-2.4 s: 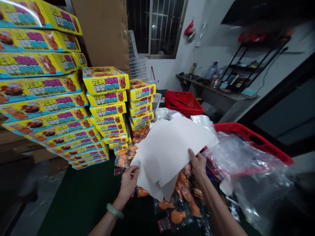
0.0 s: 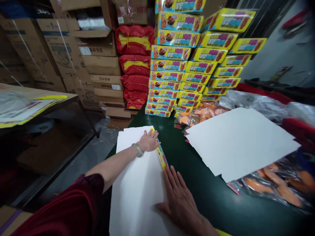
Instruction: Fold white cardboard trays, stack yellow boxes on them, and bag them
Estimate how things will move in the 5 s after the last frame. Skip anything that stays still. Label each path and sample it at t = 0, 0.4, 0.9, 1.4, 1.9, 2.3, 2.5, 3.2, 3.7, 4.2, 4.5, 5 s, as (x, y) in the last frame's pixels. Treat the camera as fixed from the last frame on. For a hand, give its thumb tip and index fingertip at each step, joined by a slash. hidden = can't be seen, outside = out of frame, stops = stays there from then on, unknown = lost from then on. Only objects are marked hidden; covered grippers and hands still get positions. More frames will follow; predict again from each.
white cardboard tray sheet: (138, 184) (149, 167) (164, 176) (159, 174) (162, 162) (162, 155) (165, 165) (140, 171) (140, 169) (141, 166) (140, 169) (140, 173)
left hand: (160, 142)/(158, 134) (164, 130)/(159, 123) (131, 194)/(143, 169) (132, 191)/(132, 188) (138, 166)/(132, 162) (138, 153)/(141, 143) (136, 142)/(137, 131) (129, 138)/(134, 131) (134, 129)/(136, 134) (133, 129)/(134, 124) (133, 132)/(131, 131) (135, 135)/(135, 135)
right hand: (157, 205)/(163, 173) (164, 191)/(164, 162) (179, 176)/(178, 156) (189, 223)/(186, 218) (182, 189)/(190, 199) (184, 183)/(188, 167) (159, 222)/(167, 191) (161, 136)/(162, 133) (162, 138)/(161, 140) (161, 135)/(163, 135) (162, 138)/(161, 138) (161, 137)/(160, 139)

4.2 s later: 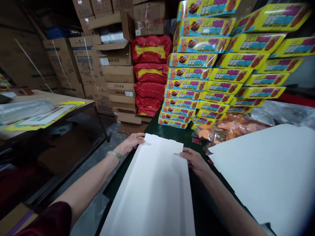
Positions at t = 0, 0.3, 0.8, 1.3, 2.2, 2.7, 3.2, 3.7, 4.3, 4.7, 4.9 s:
white cardboard tray sheet: (154, 190) (153, 195) (152, 199) (153, 201) (151, 202) (166, 171) (145, 198) (168, 190) (172, 203) (174, 211) (176, 210)
left hand: (146, 143)/(147, 136) (146, 146)/(144, 145) (149, 150)/(147, 149) (146, 148)/(145, 151) (152, 149)/(154, 151) (126, 164)/(128, 156) outside (155, 148)/(154, 146) (154, 159)/(155, 152) (157, 158)/(160, 164) (158, 158)/(158, 157)
right hand: (179, 153)/(180, 152) (179, 157)/(179, 156) (177, 155)/(176, 157) (173, 157)/(173, 155) (166, 152)/(164, 152) (152, 200)/(153, 167) (177, 206)/(174, 213) (200, 164)/(201, 166) (197, 166)/(190, 161) (195, 167)/(194, 172) (195, 167)/(198, 168)

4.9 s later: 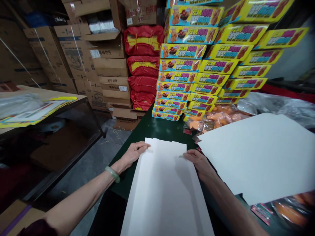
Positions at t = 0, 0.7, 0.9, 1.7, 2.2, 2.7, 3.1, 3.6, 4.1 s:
white cardboard tray sheet: (165, 190) (166, 194) (165, 195) (165, 198) (165, 200) (157, 187) (155, 156) (156, 129) (156, 129)
left hand: (150, 147)/(151, 147) (147, 151)/(150, 151) (147, 150)/(148, 151) (152, 152)/(150, 154) (152, 152)/(153, 153) (157, 146)/(157, 148) (153, 125)/(153, 127) (154, 116)/(152, 113) outside
right hand: (184, 153)/(187, 155) (184, 156)/(184, 155) (185, 155)/(183, 156) (177, 155)/(175, 154) (174, 155)/(169, 153) (171, 151)/(169, 150) (171, 130)/(166, 127) (172, 126)/(166, 119) outside

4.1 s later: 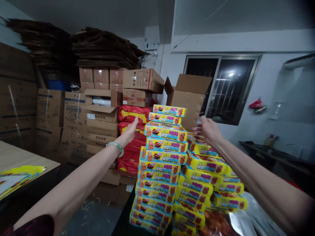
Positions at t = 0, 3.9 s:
bunch of three yellow boxes: (166, 117) outside
left hand: (136, 116)/(140, 121) outside
right hand: (201, 116)/(198, 118) outside

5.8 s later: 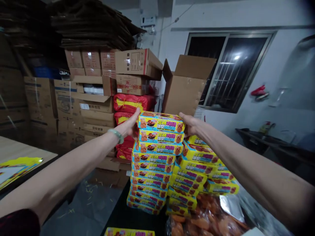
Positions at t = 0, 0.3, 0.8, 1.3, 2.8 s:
pair of yellow boxes: (161, 128) (160, 129) (178, 143) outside outside
left hand: (137, 107)/(146, 124) (141, 112)/(148, 127) (127, 139)/(150, 141) outside unknown
right hand: (182, 113)/(178, 120) (177, 116)/(173, 127) (218, 155)/(197, 148) outside unknown

